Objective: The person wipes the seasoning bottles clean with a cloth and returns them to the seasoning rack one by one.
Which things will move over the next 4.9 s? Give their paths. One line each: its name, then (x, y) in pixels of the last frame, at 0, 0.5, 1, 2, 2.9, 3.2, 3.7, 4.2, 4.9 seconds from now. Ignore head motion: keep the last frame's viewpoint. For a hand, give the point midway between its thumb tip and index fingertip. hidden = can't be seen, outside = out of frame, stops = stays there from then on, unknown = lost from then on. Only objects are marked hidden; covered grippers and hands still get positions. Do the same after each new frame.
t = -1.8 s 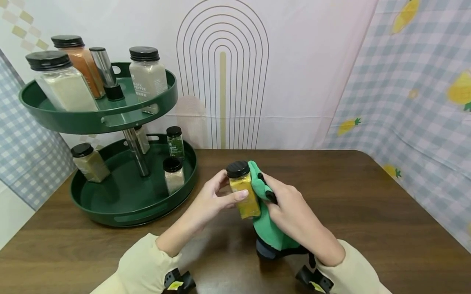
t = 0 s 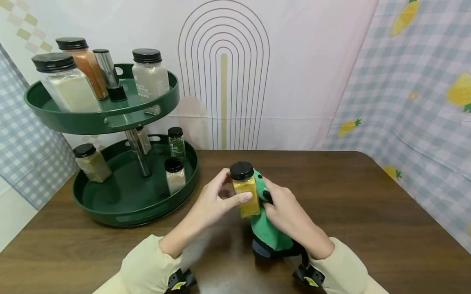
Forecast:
green cleaning cloth: (267, 225) (264, 220) (266, 223) (272, 224) (275, 225) (272, 225) (274, 231) (272, 221) (276, 231)
left hand: (248, 184) (246, 183) (247, 182) (254, 188) (256, 191) (251, 187) stops

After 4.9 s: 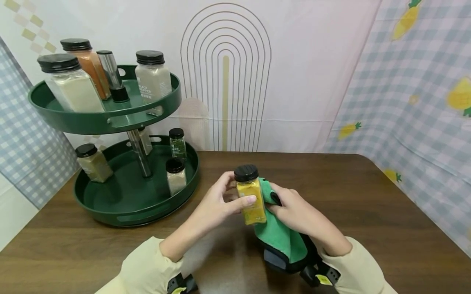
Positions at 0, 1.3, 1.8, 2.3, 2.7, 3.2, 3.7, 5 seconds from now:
green cleaning cloth: (276, 232) (273, 216) (271, 227) (278, 213) (273, 229) (273, 225) (276, 230) (275, 231)
left hand: (251, 185) (252, 190) (251, 185) (258, 196) (252, 189) stops
right hand: (263, 193) (267, 181) (264, 190) (276, 175) (264, 189) (266, 187) (265, 193) (266, 192)

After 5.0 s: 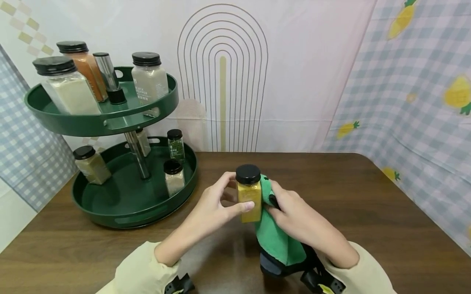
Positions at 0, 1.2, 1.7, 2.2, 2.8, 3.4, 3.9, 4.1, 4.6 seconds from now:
green cleaning cloth: (274, 231) (271, 225) (269, 224) (271, 233) (275, 230) (269, 229) (270, 224) (276, 220) (273, 234)
left hand: (252, 190) (251, 193) (252, 197) (250, 192) (252, 194) (242, 182) (247, 186) (253, 192) (252, 192)
right hand: (264, 192) (264, 185) (265, 183) (260, 198) (264, 192) (259, 194) (263, 185) (269, 181) (263, 198)

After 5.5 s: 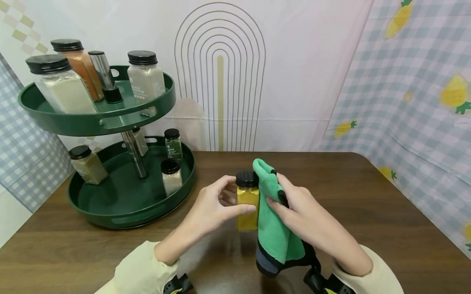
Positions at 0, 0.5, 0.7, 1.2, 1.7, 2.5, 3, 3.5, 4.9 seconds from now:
green cleaning cloth: (273, 222) (272, 231) (270, 223) (270, 236) (276, 224) (270, 234) (264, 229) (268, 236) (272, 224)
right hand: (266, 187) (262, 191) (263, 186) (258, 199) (268, 186) (259, 196) (260, 191) (259, 196) (267, 187)

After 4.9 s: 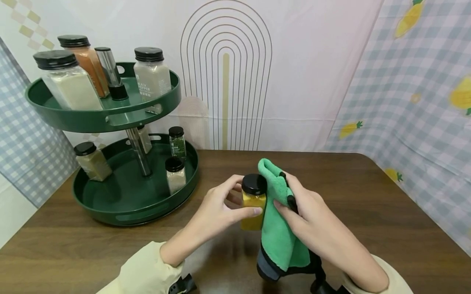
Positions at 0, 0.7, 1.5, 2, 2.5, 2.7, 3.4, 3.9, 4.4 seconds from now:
green cleaning cloth: (277, 225) (274, 236) (274, 239) (276, 226) (275, 229) (276, 229) (272, 238) (272, 230) (272, 237)
left hand: (259, 195) (258, 190) (257, 191) (249, 190) (258, 195) (259, 195) (253, 188) (257, 196) (255, 191)
right hand: (273, 187) (265, 197) (264, 201) (270, 187) (267, 189) (265, 189) (262, 196) (265, 189) (262, 197)

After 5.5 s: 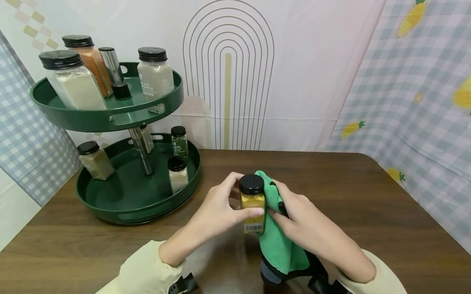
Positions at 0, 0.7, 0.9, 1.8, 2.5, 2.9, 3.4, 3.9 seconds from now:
yellow spice jar with black lid: (252, 203) (253, 202) (253, 203) (248, 195) (245, 184) (245, 194) stops
green cleaning cloth: (277, 236) (277, 242) (278, 238) (276, 237) (282, 216) (284, 216) (273, 219) (277, 224)
left hand: (258, 196) (258, 196) (258, 196) (251, 187) (245, 180) (249, 196) stops
right hand: (267, 194) (265, 202) (266, 198) (265, 199) (279, 180) (279, 187) (273, 187) (273, 192)

